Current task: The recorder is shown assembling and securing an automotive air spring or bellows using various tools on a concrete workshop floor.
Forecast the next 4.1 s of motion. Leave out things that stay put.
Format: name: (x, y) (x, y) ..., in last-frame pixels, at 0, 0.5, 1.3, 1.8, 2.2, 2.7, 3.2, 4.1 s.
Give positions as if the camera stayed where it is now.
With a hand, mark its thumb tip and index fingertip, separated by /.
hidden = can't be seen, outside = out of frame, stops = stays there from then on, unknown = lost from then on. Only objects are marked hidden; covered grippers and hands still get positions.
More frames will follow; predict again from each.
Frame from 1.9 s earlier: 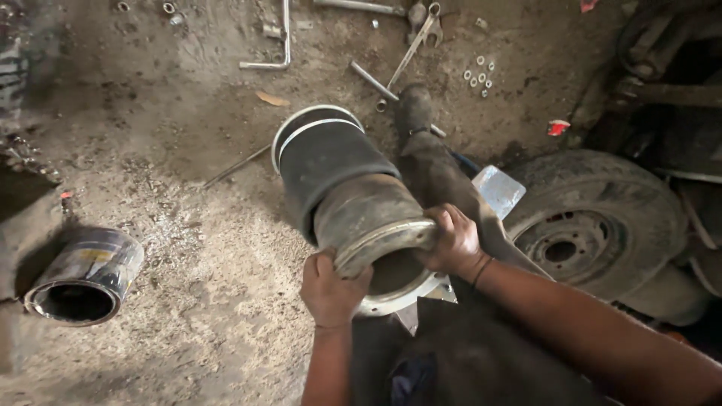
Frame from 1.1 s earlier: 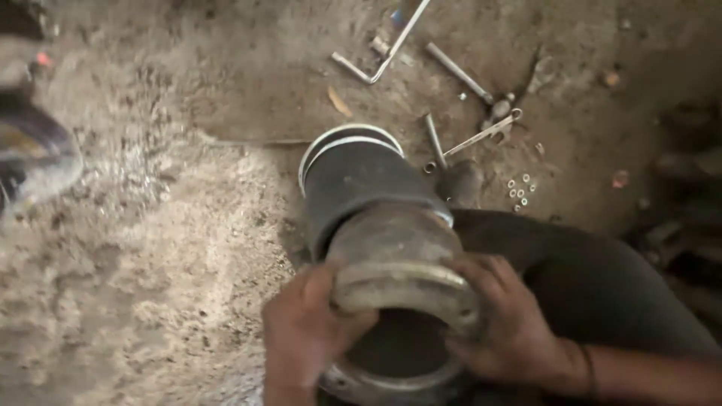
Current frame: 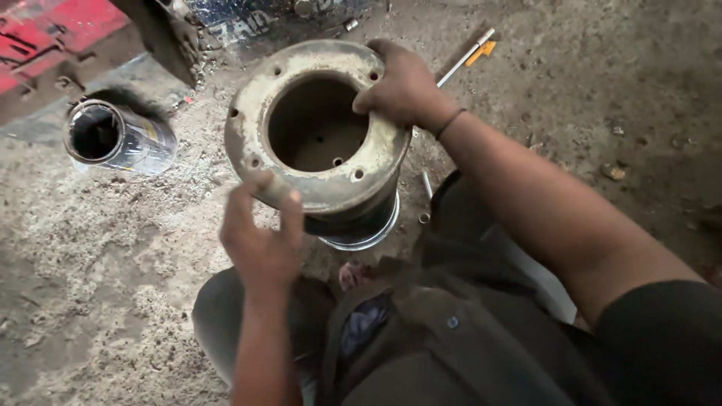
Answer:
flanged metal air spring piston: (319, 133) (317, 126) (307, 145) (305, 148) (304, 164) (218, 194) (226, 203) (247, 210)
black rubber air spring bellows: (355, 226) (370, 234) (382, 177) (384, 177) (401, 164) (362, 182) (373, 185) (379, 158)
left hand: (288, 190)/(268, 176) (368, 189)/(331, 142) (359, 203)/(339, 166) (362, 208)/(339, 166) (349, 206)/(316, 184) (210, 166)/(209, 165) (228, 174)/(217, 182) (281, 146)/(277, 157)
right hand: (361, 106)/(373, 46) (354, 107)/(366, 52) (341, 108)/(348, 56) (337, 112)/(346, 68) (363, 54)/(357, 66) (411, 193)/(406, 176) (418, 165)/(428, 143) (403, 117)/(399, 97)

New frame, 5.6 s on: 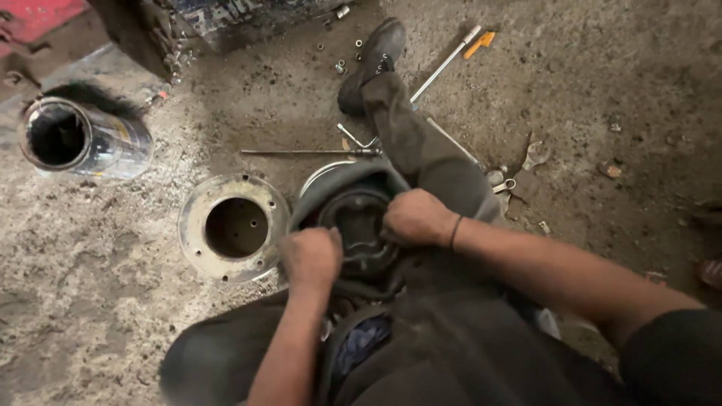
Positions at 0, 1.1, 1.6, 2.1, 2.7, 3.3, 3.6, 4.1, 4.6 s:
black rubber air spring bellows: (352, 226) (361, 242) (357, 231) (357, 216) (360, 220) (357, 204) (355, 218) (359, 237) (352, 242)
small silver hex nut: hidden hidden (465, 162) (465, 162) (465, 162) (447, 176) (435, 186) (404, 210) (383, 240)
left hand: (336, 228)/(324, 244) (326, 161)/(315, 173) (355, 184)/(331, 172) (328, 180)/(309, 174) (332, 207)/(314, 189) (349, 183)/(330, 169) (346, 186)/(322, 179) (344, 189)/(316, 185) (346, 192)/(317, 188)
right hand: (387, 234)/(401, 228) (352, 205)/(359, 208) (359, 211)/(373, 215) (527, 201)/(534, 208) (469, 180)/(470, 179) (465, 170)/(470, 169) (477, 138)/(480, 139) (402, 215)/(402, 202) (385, 247)/(380, 235)

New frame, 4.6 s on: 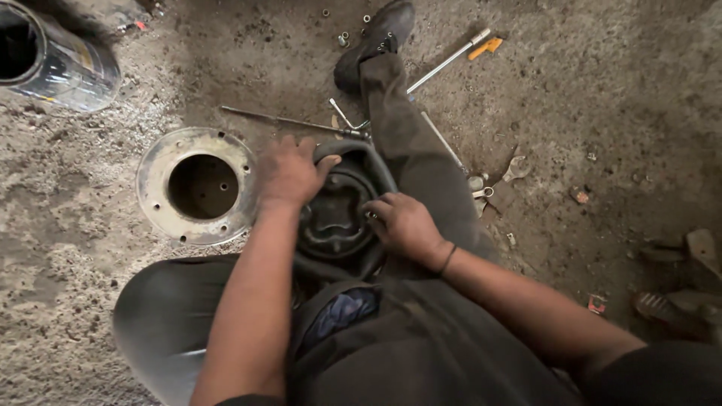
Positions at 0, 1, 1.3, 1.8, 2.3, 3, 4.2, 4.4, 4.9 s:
black rubber air spring bellows: (336, 212) (334, 214) (334, 214) (335, 210) (332, 203) (335, 205) (337, 195) (345, 189) (362, 177)
small silver hex nut: (370, 214) (371, 215) (371, 215) (372, 212) (360, 204) (365, 210) (371, 212) (372, 212) (388, 208)
left hand: (338, 159)/(308, 149) (339, 162)/(311, 153) (338, 162)/(312, 152) (338, 160)/(311, 150) (328, 149)/(302, 140) (337, 155)/(308, 143) (369, 217)/(373, 211) (375, 224)/(382, 202) (388, 217)/(389, 199)
right hand: (370, 222)/(367, 209) (366, 226)/(374, 208) (364, 223)/(377, 205) (366, 221)/(380, 208) (353, 216)/(367, 194) (346, 214)/(358, 217) (492, 202)/(495, 203) (486, 242)/(489, 250) (461, 203)/(461, 204)

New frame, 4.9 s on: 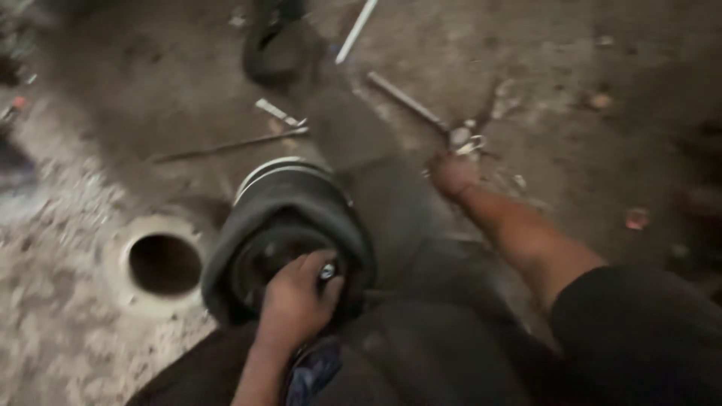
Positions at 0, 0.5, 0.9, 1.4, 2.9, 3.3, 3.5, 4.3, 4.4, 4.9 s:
black rubber air spring bellows: (288, 248) (271, 266) (274, 275) (267, 271) stops
small silver hex nut: (327, 272) (317, 275) (315, 267) (305, 263) (303, 266) (298, 268) (301, 265) (304, 263) (305, 269) (305, 269)
long silver ring spanner: (465, 148) (495, 195) (515, 227) (480, 218) (384, 297) (349, 281) (349, 263) (361, 344) (361, 361) (378, 346)
short steel socket tube: hidden hidden (488, 190) (424, 193) stops
left hand: (331, 279)/(327, 258) (324, 283)/(319, 265) (313, 269)/(318, 258) (293, 259)/(308, 252) (274, 256)/(306, 254) (281, 263)/(303, 258) (296, 270)/(305, 255) (297, 267)/(308, 254) (296, 268)/(307, 255) (294, 273)/(306, 260)
right hand: (436, 171)/(437, 170) (456, 203)/(459, 198) (520, 228)/(520, 224) (492, 213)/(490, 218) (364, 269)/(374, 278) (331, 246)/(327, 244) (331, 241)/(327, 237) (456, 305)/(412, 275) (475, 312)/(412, 285) (430, 307)/(407, 286)

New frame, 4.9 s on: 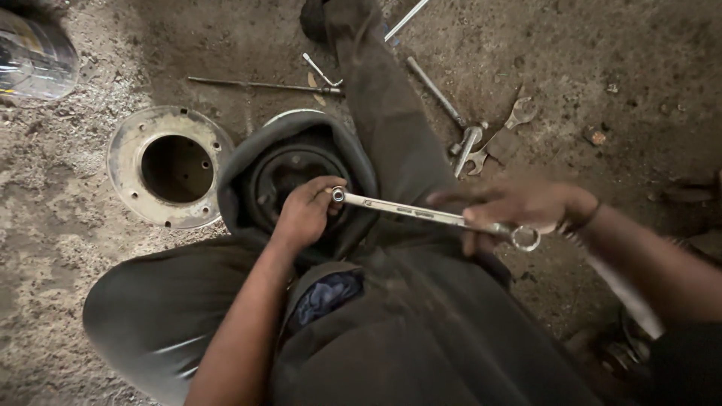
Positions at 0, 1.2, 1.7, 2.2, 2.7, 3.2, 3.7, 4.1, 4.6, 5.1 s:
black rubber air spring bellows: (298, 186) (323, 188) (327, 200) (314, 190) (317, 187) (301, 184) (301, 185) (303, 188) (305, 196) (299, 198)
small silver hex nut: (338, 194) (342, 187) (347, 199) (333, 186) (329, 177) (313, 186) hidden hidden hidden (317, 189)
long silver ring spanner: (434, 215) (414, 189) (450, 174) (442, 174) (438, 164) (426, 179) (415, 204) (417, 203) (405, 216) (427, 182)
left hand: (328, 193)/(341, 186) (347, 131)/(313, 107) (326, 150)/(292, 126) (366, 174)/(338, 139) (359, 172)/(343, 140) (357, 175)/(347, 143) (354, 170)/(347, 142) (355, 162)/(351, 141) (349, 156)/(343, 138) (296, 127)/(273, 104)
right hand: (472, 217)/(440, 217) (401, 214)/(413, 196) (457, 179)/(468, 176) (534, 131)/(493, 141) (537, 100)/(502, 106) (506, 128)/(489, 152) (480, 176)/(473, 202) (467, 184)/(464, 200) (435, 195)/(434, 212) (531, 111)/(494, 137)

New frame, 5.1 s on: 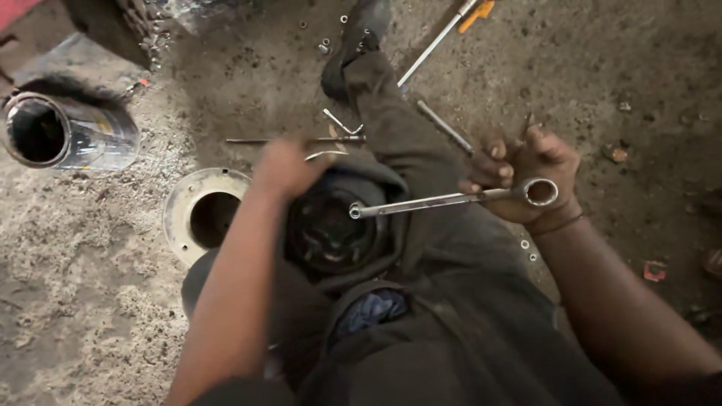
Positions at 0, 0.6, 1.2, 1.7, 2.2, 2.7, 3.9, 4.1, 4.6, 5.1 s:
black rubber air spring bellows: (338, 223) (339, 213) (337, 207) (342, 202) (341, 211) (340, 192) stops
small silver hex nut: (355, 210) (353, 203) (353, 197) (353, 187) (353, 187) (353, 187) (342, 169) (341, 165) (341, 161) (346, 172)
long silver ring spanner: (451, 201) (446, 208) (439, 193) (447, 182) (405, 155) (294, 84) (439, 201) (437, 201) (438, 202) (440, 206)
left hand: (335, 162)/(315, 145) (360, 233)/(341, 222) (356, 210)/(353, 198) (364, 241)/(349, 229) (336, 219)/(314, 208) (291, 199)/(274, 206) (350, 172)/(339, 165) (352, 163)/(332, 171) (350, 163)/(331, 167) (353, 174)/(335, 170)
right hand: (538, 132)/(507, 157) (488, 188)/(451, 189) (421, 199)/(431, 189) (443, 193)/(451, 183) (392, 184)/(409, 158) (311, 115)/(310, 97) (428, 208)/(440, 199) (426, 209)/(440, 202) (425, 209)/(440, 192) (429, 212)/(440, 203)

